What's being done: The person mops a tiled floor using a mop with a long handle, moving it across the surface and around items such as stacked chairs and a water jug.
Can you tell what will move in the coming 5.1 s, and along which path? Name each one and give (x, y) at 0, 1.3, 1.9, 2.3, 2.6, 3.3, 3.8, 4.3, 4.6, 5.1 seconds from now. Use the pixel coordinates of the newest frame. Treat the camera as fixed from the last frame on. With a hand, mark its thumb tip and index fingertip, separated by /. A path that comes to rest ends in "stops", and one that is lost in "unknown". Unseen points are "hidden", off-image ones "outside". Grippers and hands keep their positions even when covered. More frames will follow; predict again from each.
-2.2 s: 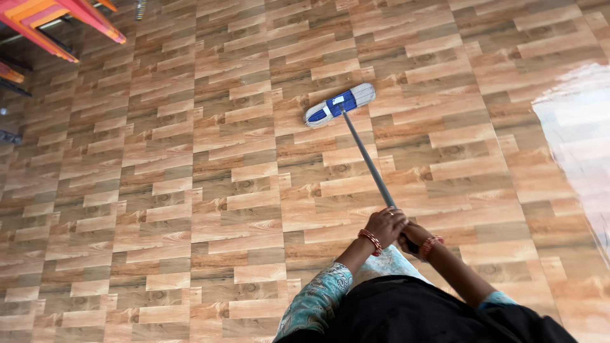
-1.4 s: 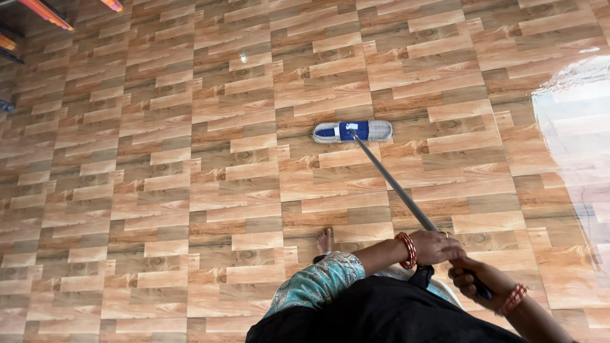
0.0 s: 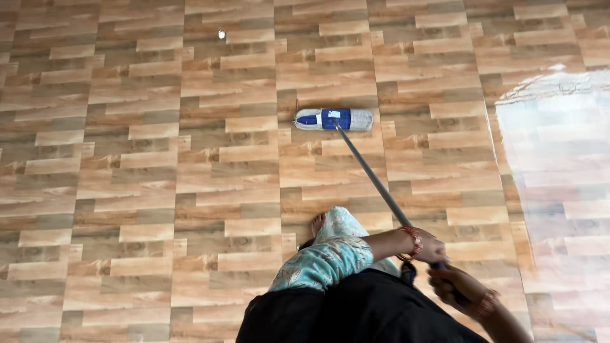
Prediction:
blue and grey flat mop with long handle: (372, 175) (311, 114) (331, 195) (316, 171) (289, 121) (291, 133) (309, 184) (282, 127) (269, 92) (289, 127)
left hand: (448, 262)/(434, 256) (337, 192)/(336, 190) (390, 292)/(378, 279) (363, 259)/(360, 249) (314, 197)/(308, 194) (322, 200)/(322, 199) (354, 253)/(358, 245) (310, 191)/(311, 186) (279, 163)/(290, 154) (309, 206)/(327, 192)
right hand: (434, 271)/(439, 274) (321, 204)/(324, 203) (385, 296)/(387, 296) (357, 264)/(356, 258) (304, 201)/(304, 205) (307, 214)/(309, 210) (352, 259)/(356, 261) (302, 203)/(303, 202) (286, 160)/(285, 159) (320, 196)/(319, 200)

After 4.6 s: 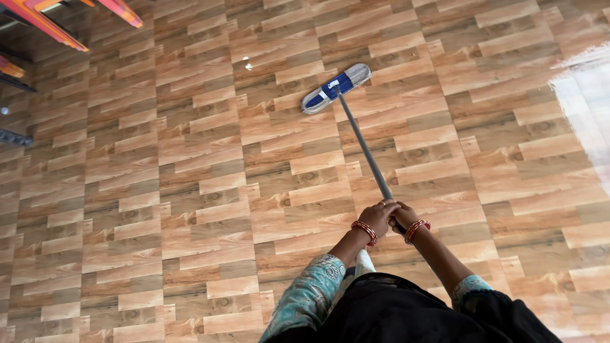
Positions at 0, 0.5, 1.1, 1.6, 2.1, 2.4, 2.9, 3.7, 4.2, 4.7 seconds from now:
blue and grey flat mop with long handle: (360, 139) (395, 177) (452, 235) (390, 146) (411, 164) (461, 227) (465, 235) (423, 149) (520, 285) (549, 315)
left hand: (387, 217)/(398, 205) (439, 267)/(458, 250) outside (409, 243)/(421, 216) (433, 260)/(448, 242) (517, 342)/(539, 337) outside (429, 232)/(439, 207) outside outside
right hand: (390, 210)/(388, 208) (444, 250)/(445, 256) outside (414, 222)/(411, 219) (442, 243)/(439, 242) (528, 335)/outside outside (432, 217)/(428, 217) outside outside

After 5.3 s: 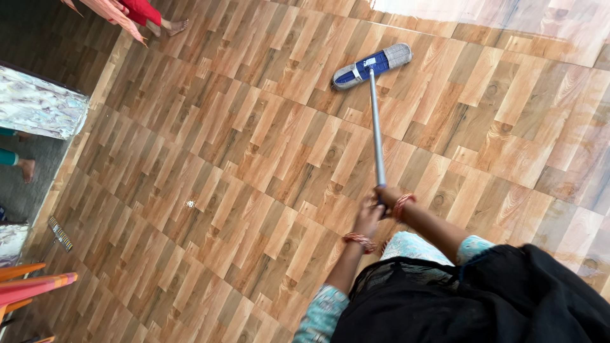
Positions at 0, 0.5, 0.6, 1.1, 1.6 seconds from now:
blue and grey flat mop with long handle: (376, 122) (353, 152) (354, 147) (378, 66) (373, 57)
left hand: (380, 208)/(371, 195) (333, 256)/(316, 235) (335, 249)/(316, 225) (370, 137)/(364, 137) (329, 159)/(324, 137)
right hand: (376, 190)/(377, 196) (320, 237)/(324, 249) (319, 237)/(323, 249) (367, 146)/(367, 141) (341, 139)/(337, 136)

